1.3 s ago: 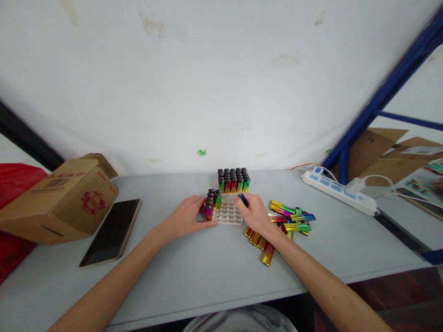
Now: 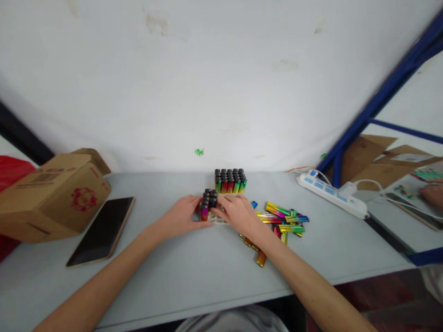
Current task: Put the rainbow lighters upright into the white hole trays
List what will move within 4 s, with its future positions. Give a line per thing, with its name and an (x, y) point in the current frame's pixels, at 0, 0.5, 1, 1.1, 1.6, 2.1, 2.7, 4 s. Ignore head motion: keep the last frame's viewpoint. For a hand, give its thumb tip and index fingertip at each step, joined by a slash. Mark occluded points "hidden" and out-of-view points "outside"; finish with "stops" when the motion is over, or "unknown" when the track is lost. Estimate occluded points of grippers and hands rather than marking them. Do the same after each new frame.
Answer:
green-gold lighter: (278, 208) (278, 208) (281, 184) (274, 178) (241, 200) (243, 198) (241, 198) (214, 205)
right hand: (212, 209)/(218, 207) (284, 209)/(280, 206) (279, 176)/(278, 177) (275, 166)/(271, 171) (227, 195)/(241, 208) (231, 192)/(243, 206) (231, 195)/(236, 204) (273, 203)/(271, 202)

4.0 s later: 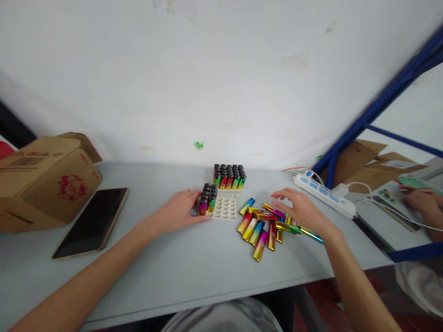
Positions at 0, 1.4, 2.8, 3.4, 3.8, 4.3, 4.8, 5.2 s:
white hole tray: (221, 209) (221, 202) (217, 205) (213, 207) (219, 202) stops
magenta-gold lighter: (274, 211) (240, 187) (231, 193) (218, 198) (215, 203) stops
blue-gold lighter: (247, 207) (247, 207) (247, 207) (247, 207) (247, 207) (246, 203) (252, 189) (252, 192)
left hand: (211, 218)/(203, 204) (210, 209)/(203, 201) (210, 210)/(202, 195) stops
right hand: (271, 201)/(269, 200) (233, 181)/(237, 195) (223, 193)/(228, 203) (209, 205)/(215, 205) (244, 195)/(240, 193) (249, 202)/(249, 199) (252, 177)/(246, 182) (239, 186)/(248, 200)

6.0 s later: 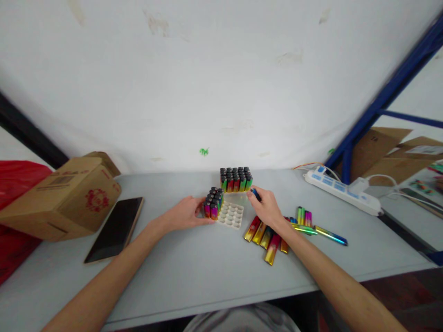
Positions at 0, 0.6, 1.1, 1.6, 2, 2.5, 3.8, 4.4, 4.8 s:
blue-gold lighter: (256, 195) (236, 201) (229, 200) stops
silver-gold lighter: (269, 211) (269, 211) (269, 211) (267, 210) (266, 210) (263, 190) (253, 194) (256, 194) (257, 196)
right hand: (245, 191)/(253, 201) (235, 194)/(242, 205) (224, 200)/(232, 204) (230, 205)/(231, 200) (260, 204)/(260, 202) (259, 193)/(258, 192) (248, 188)/(243, 191) (247, 190)/(260, 203) (244, 191)/(258, 205)

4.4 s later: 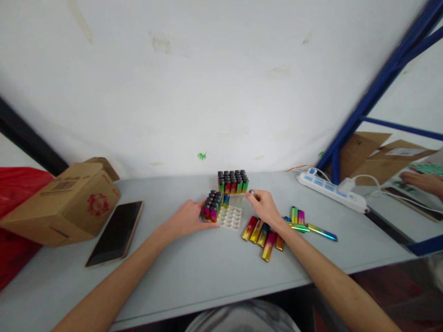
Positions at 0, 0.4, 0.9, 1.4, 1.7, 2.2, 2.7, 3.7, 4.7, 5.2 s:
silver-gold lighter: (252, 195) (253, 197) (251, 196) (234, 203) (225, 203) stops
red-gold lighter: (274, 216) (274, 216) (274, 216) (274, 216) (274, 216) (274, 216) (267, 193) (249, 191) (249, 199) (240, 201)
right hand: (244, 192)/(256, 204) (241, 192)/(254, 205) (241, 192)/(246, 200) (232, 201)/(239, 210) (225, 204)/(230, 208) (255, 206)/(255, 201) (261, 196)/(262, 200) (241, 190)/(245, 196) (240, 197)/(248, 207) (234, 200)/(240, 207)

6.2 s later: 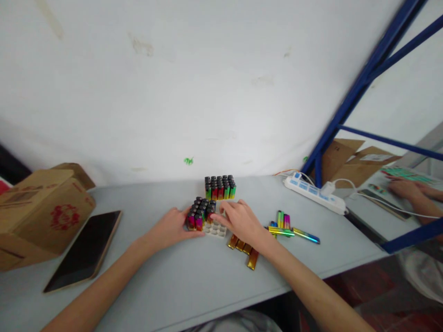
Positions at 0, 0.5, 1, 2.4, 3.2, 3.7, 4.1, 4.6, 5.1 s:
green-gold lighter: (281, 231) (280, 231) (255, 192) (234, 203) (213, 218) (209, 220) stops
red-gold lighter: (265, 244) (265, 244) (265, 244) (265, 244) (265, 244) (265, 244) (265, 244) (254, 226) (251, 222)
red-gold lighter: (233, 242) (233, 242) (233, 242) (233, 242) (233, 242) (233, 242) (233, 242) (230, 230) (229, 230)
silver-gold lighter: (240, 244) (240, 244) (240, 244) (240, 244) (240, 244) (240, 244) (240, 244) (235, 231) (234, 232)
blue-gold lighter: (247, 248) (247, 248) (247, 248) (247, 248) (247, 248) (247, 248) (247, 248) (241, 231) (240, 233)
magenta-gold lighter: (253, 258) (253, 258) (253, 258) (253, 258) (253, 258) (253, 258) (253, 258) (247, 236) (244, 245)
blue-gold lighter: hidden (272, 233) (272, 233) (272, 233) (272, 233) (272, 233) (272, 233) (265, 227) (259, 221)
green-gold lighter: (280, 219) (280, 219) (280, 219) (280, 219) (280, 219) (280, 219) (280, 219) (259, 206) (255, 203)
magenta-gold lighter: (287, 221) (287, 221) (287, 221) (287, 221) (287, 221) (287, 221) (287, 221) (265, 208) (264, 210)
blue-gold lighter: (307, 236) (307, 236) (307, 236) (307, 236) (307, 236) (307, 236) (294, 226) (282, 216) (277, 214)
right hand: (213, 215)/(220, 214) (286, 232)/(282, 228) (258, 188)/(257, 190) (224, 199)/(232, 209) (207, 219)/(219, 225) (226, 205)/(233, 215) (278, 223)/(276, 206) (250, 232)/(247, 214) (251, 239)/(243, 208)

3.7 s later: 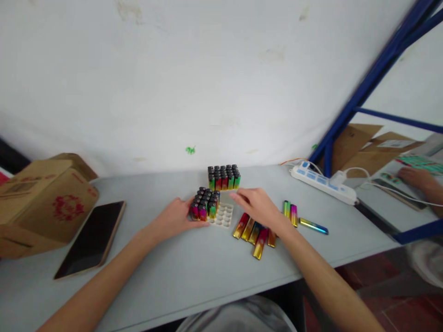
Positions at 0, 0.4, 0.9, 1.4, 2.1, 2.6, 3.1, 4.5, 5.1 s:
red-gold lighter: (272, 238) (272, 238) (260, 217) (256, 213) (244, 171) (239, 185) (236, 196) (211, 212) (213, 216)
silver-gold lighter: (248, 229) (248, 229) (240, 222) (239, 222) (239, 222) (239, 222) (239, 222) hidden hidden
blue-gold lighter: (255, 232) (255, 232) (246, 223) (245, 224) (245, 224) (245, 224) (245, 224) hidden hidden
magenta-gold lighter: (261, 243) (261, 243) (253, 227) (250, 236) stops
blue-gold lighter: (279, 224) (279, 224) (271, 217) (265, 211) stops
green-gold lighter: (287, 210) (287, 210) (265, 196) (260, 193) (262, 199) stops
magenta-gold lighter: (294, 215) (294, 215) (271, 199) (270, 201) stops
blue-gold lighter: (314, 226) (302, 217) (289, 206) (284, 205) stops
left hand: (208, 223)/(196, 215) (208, 222)/(197, 213) (209, 222)/(194, 214) (208, 223)/(196, 214) (191, 195)/(196, 191) (173, 171)/(170, 190) (182, 179)/(177, 192) (203, 196)/(211, 193) (204, 195)/(209, 195)
right hand: (230, 196)/(238, 205) (285, 213)/(282, 196) (255, 222)/(251, 204) (256, 229)/(248, 198) (240, 177)/(238, 157) (228, 183)/(232, 187) (228, 193)/(239, 203) (213, 213)/(228, 221) (209, 220)/(217, 216)

